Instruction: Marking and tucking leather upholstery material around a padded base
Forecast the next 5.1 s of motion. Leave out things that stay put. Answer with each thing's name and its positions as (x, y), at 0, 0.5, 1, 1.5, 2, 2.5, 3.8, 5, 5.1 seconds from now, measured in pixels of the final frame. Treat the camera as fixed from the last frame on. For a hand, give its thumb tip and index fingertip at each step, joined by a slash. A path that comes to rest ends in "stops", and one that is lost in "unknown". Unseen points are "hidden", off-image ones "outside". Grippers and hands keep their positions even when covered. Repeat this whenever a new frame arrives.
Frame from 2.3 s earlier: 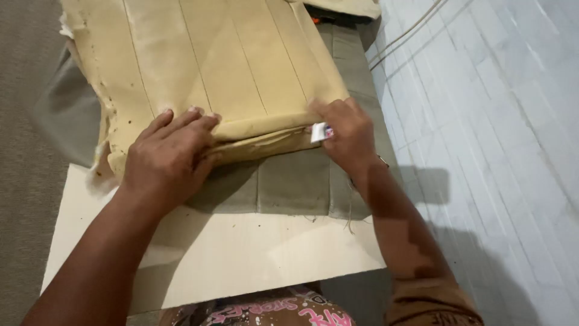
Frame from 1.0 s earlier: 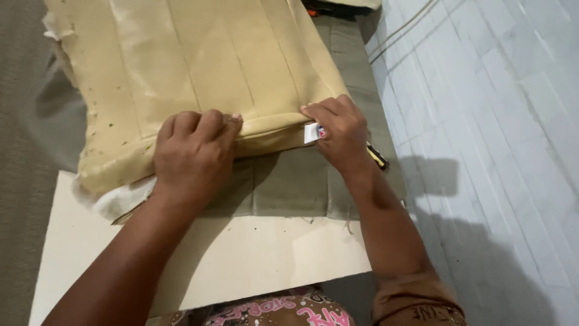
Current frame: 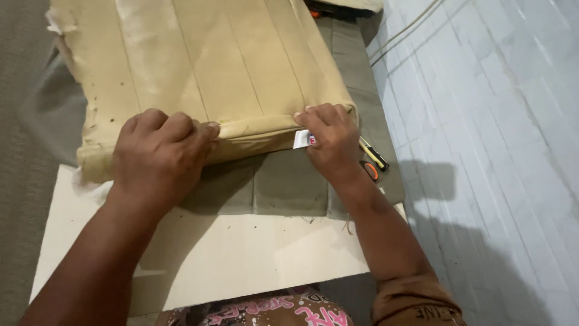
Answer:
tan leather-covered cushion: (208, 74) (207, 73) (208, 77) (206, 80) (205, 79) (208, 77) (211, 82) (215, 98) (213, 96)
white glue tube with red cap: (306, 139) (364, 106) (363, 116) (362, 122) stops
left hand: (210, 125)/(207, 132) (233, 139)/(247, 128) (253, 171)/(249, 162) (229, 143)/(239, 140) (225, 132)/(237, 139) (262, 177)/(242, 141) (130, 92)/(74, 69) (190, 210)/(192, 199) (187, 204)/(188, 203)
right hand: (317, 134)/(297, 117) (336, 116)/(343, 95) (362, 120)/(373, 94) (292, 153)/(307, 101) (314, 132)/(326, 87) (288, 165)/(284, 168) (340, 100)/(340, 91) (309, 68)/(320, 47) (313, 82)/(325, 66)

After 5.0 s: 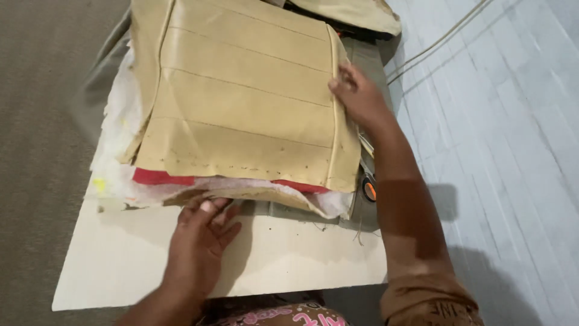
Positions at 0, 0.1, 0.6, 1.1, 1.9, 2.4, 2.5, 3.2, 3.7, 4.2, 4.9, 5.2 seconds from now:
left hand: (209, 204)/(211, 195) (208, 197)/(208, 197) (243, 201)/(238, 182) (265, 224)/(261, 222) (278, 195)/(270, 190) (273, 190)/(264, 190) (273, 190)/(264, 190) (273, 179)/(266, 181) (272, 175)/(271, 178) (273, 191)/(273, 182) (282, 198)/(267, 190) (278, 192)/(267, 185)
right hand: (332, 80)/(342, 62) (335, 94)/(346, 80) (268, 187)/(272, 170) (280, 223)/(282, 177) (284, 199)/(284, 199) (284, 208)/(291, 184) (290, 195)/(293, 183) (305, 204)/(313, 174) (311, 175)/(307, 176) (301, 189)/(308, 184) (307, 200)/(309, 196) (304, 199)/(306, 195)

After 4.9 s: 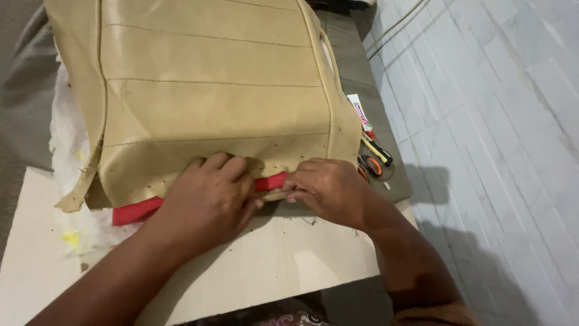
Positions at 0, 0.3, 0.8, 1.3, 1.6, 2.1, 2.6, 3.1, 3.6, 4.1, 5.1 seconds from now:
left hand: (260, 198)/(242, 191) (255, 191)/(242, 185) (266, 189)/(255, 171) (250, 179)/(244, 184) (265, 197)/(254, 177) (240, 183)/(240, 191) (243, 176)/(240, 178) (251, 177)/(249, 179) (270, 192)/(254, 178) (255, 180)/(243, 186) (284, 178)/(290, 169)
right hand: (290, 196)/(292, 192) (287, 196)/(288, 192) (284, 173)/(296, 168) (275, 205)/(288, 194) (283, 205)/(289, 204) (286, 176)/(278, 176) (279, 172)/(281, 168) (286, 181)/(283, 172) (291, 178)/(285, 165) (283, 201)/(285, 179) (315, 184)/(321, 168)

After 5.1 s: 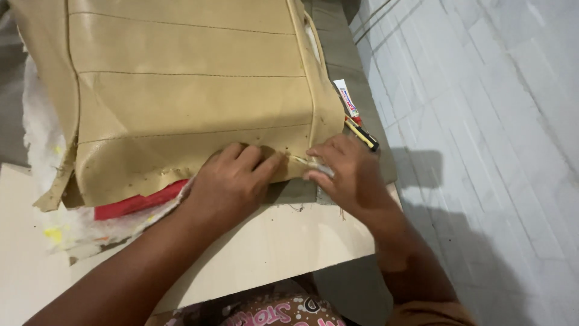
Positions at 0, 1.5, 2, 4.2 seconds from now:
tan leather-covered cushion: (188, 86) (190, 89) (189, 90) (161, 114)
left hand: (273, 168)/(278, 158) (179, 176)/(167, 189) (173, 174)/(162, 182) outside/(3, 70)
right hand: (304, 172)/(309, 156) (202, 184)/(216, 173) (201, 168)/(206, 161) (247, 247)/(238, 237)

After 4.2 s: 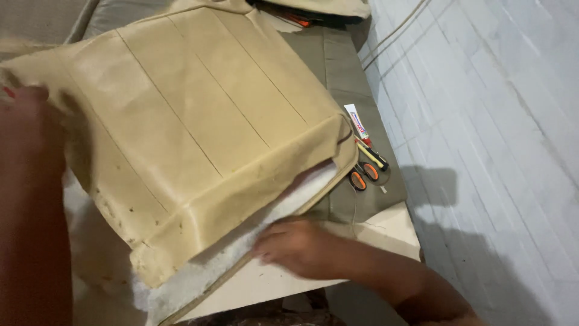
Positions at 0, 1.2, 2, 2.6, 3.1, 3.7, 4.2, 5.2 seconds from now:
tan leather-covered cushion: (185, 136) (184, 117) (185, 116) (187, 116) (187, 113) (200, 108) (199, 112) (196, 113)
left hand: (43, 86)/(54, 99) (254, 196)/(246, 168) (240, 181)/(259, 170) (196, 180)/(206, 176) (222, 174)/(232, 167) (178, 198)/(188, 179) (183, 225)/(177, 207) (165, 189)/(182, 181)
right hand: (260, 258)/(252, 249) (289, 223)/(288, 215) (283, 181)/(298, 163) (285, 164)/(288, 153) (251, 173)/(253, 170) (275, 157)/(268, 158) (273, 161)/(268, 158) (270, 161)/(267, 157)

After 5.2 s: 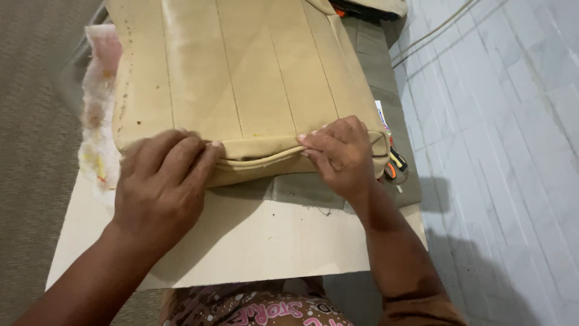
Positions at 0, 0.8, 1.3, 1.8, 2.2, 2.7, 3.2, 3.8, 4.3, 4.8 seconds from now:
tan leather-covered cushion: (242, 83) (238, 83) (240, 82) (240, 77) (230, 70) (234, 70) (241, 76) (234, 76) (232, 76) (237, 76)
left hand: (205, 154)/(221, 149) (250, 167)/(242, 164) (239, 157)/(240, 160) (240, 156)/(242, 143) (256, 136)/(257, 132) (285, 142)/(287, 136) (294, 154)/(298, 139) (318, 146)/(313, 148) (318, 148)/(307, 146) (315, 146)/(306, 139)
right hand: (303, 144)/(301, 138) (259, 163)/(268, 158) (261, 155)/(267, 151) (283, 153)/(289, 136) (294, 160)/(299, 124) (297, 146)/(302, 135) (327, 156)/(327, 145) (346, 162)/(351, 162) (332, 190)/(337, 170) (336, 164)/(346, 140)

